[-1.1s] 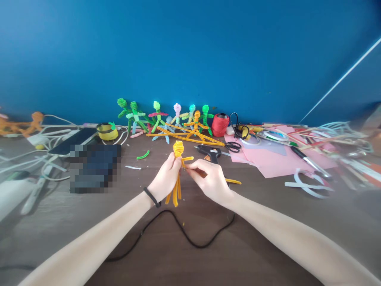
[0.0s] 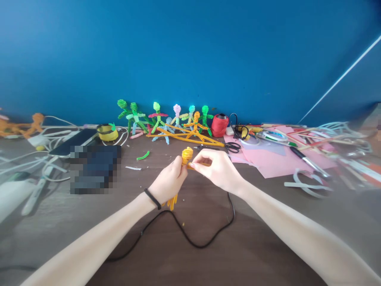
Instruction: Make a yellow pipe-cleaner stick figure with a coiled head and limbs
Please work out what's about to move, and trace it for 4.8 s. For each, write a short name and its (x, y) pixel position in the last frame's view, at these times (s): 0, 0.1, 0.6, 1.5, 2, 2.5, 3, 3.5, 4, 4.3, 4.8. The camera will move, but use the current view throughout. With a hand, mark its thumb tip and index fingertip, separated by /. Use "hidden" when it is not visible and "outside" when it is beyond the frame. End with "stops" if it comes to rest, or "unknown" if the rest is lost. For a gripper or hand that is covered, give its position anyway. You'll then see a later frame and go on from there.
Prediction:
yellow pipe-cleaner stick figure: (183, 169) (182, 168) (178, 167) (185, 171) (182, 168) (176, 164) (176, 164) (178, 164) (180, 165) (180, 167) (182, 170)
left hand: (184, 167)/(182, 171) (183, 166)/(179, 169) (181, 159)/(179, 165) (188, 168)/(189, 172) (183, 166)/(180, 169) (179, 157)/(178, 162) (183, 157)/(182, 160) (185, 159)/(184, 162) (188, 161)/(186, 164) (189, 163)/(185, 167) (190, 169)/(189, 171)
right hand: (194, 165)/(193, 168) (193, 166)/(192, 170) (189, 171)/(186, 176) (194, 169)/(191, 169) (194, 167)/(194, 170) (191, 169)/(186, 170) (189, 168)/(191, 168) (190, 166)/(191, 166) (188, 169)/(191, 172) (193, 168)/(193, 168) (196, 165)/(195, 170)

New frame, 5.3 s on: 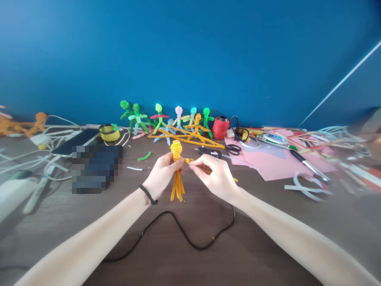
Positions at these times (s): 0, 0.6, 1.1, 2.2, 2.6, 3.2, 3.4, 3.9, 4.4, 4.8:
yellow pipe-cleaner stick figure: (177, 166) (182, 171) (182, 173) (179, 167) (178, 167) (181, 174) (181, 174) (175, 167) (178, 173) (176, 170)
left hand: (186, 160)/(184, 164) (191, 169)/(189, 174) (191, 174)/(189, 176) (187, 161)/(184, 166) (189, 164)/(187, 165) (193, 176)/(189, 179) (192, 174)/(187, 179) (186, 160)/(181, 169) (190, 174)/(186, 179) (188, 169)/(183, 174)

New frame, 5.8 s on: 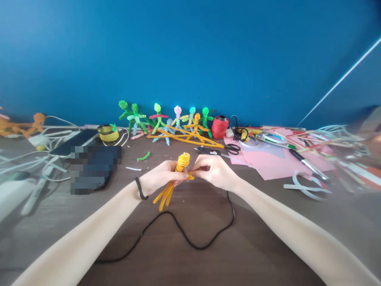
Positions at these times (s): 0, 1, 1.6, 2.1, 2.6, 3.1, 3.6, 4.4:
yellow pipe-cleaner stick figure: (178, 173) (173, 168) (178, 173) (175, 170) (179, 169) (176, 168) (176, 167) (181, 174)
left hand: (189, 176)/(186, 180) (184, 162)/(179, 169) (190, 175)/(186, 179) (187, 167)/(182, 172) (188, 166)/(184, 171) (184, 162)/(182, 167) (184, 159)/(182, 164) (189, 174)/(188, 176)
right hand: (192, 174)/(191, 175) (189, 172)/(187, 175) (192, 173)/(190, 174) (191, 170)/(189, 173) (196, 162)/(194, 166) (192, 167)/(185, 165) (192, 168)/(191, 169) (196, 170)/(192, 171)

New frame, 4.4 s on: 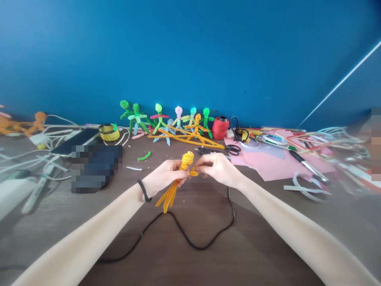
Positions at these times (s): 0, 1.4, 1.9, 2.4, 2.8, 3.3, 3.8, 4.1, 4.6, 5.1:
left hand: (190, 174)/(189, 176) (188, 167)/(185, 171) (190, 176)/(190, 178) (188, 168)/(185, 174) (187, 168)/(188, 166) (184, 164)/(182, 168) (187, 166)/(186, 170) (193, 175)/(193, 177) (187, 176)/(186, 179) (184, 165)/(182, 169)

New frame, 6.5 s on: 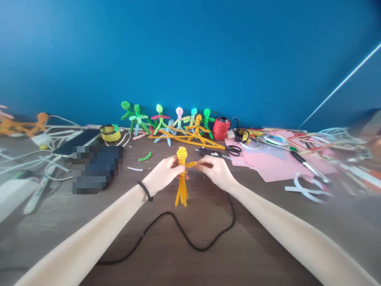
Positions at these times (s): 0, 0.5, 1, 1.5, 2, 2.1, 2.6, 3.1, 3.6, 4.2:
yellow pipe-cleaner stick figure: (182, 171) (186, 179) (184, 177) (181, 169) (180, 168) (181, 168) (183, 171) (186, 176) (186, 178) (186, 171)
left hand: (187, 168)/(187, 167) (189, 178)/(193, 179) (189, 175)/(191, 176) (184, 164)/(185, 167) (183, 163)/(182, 170) (183, 163)/(184, 168) (185, 166)/(188, 169) (187, 173)/(190, 180) (189, 176)/(191, 180) (190, 166)/(191, 167)
right hand: (197, 166)/(195, 168) (196, 168)/(193, 172) (193, 169)/(191, 174) (195, 167)/(190, 168) (189, 175)/(184, 174) (190, 175)/(185, 175) (195, 168)/(194, 170) (196, 168)/(194, 171) (194, 172)/(192, 177) (191, 174)/(185, 174)

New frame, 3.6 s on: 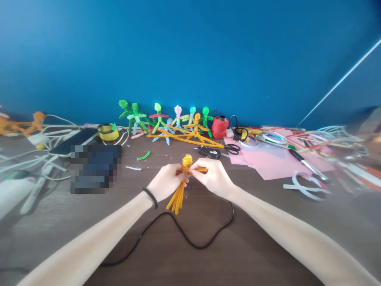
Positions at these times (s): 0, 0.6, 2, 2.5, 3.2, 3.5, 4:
left hand: (187, 174)/(189, 179) (188, 165)/(190, 166) (188, 167)/(187, 165) (189, 173)/(188, 175) (191, 177)/(189, 182) (190, 174)/(186, 180) (187, 166)/(185, 171)
right hand: (193, 171)/(190, 176) (189, 173)/(183, 173) (192, 169)/(192, 171) (196, 168)/(190, 167) (193, 172)/(193, 176) (192, 169)/(192, 173) (193, 171)/(188, 172)

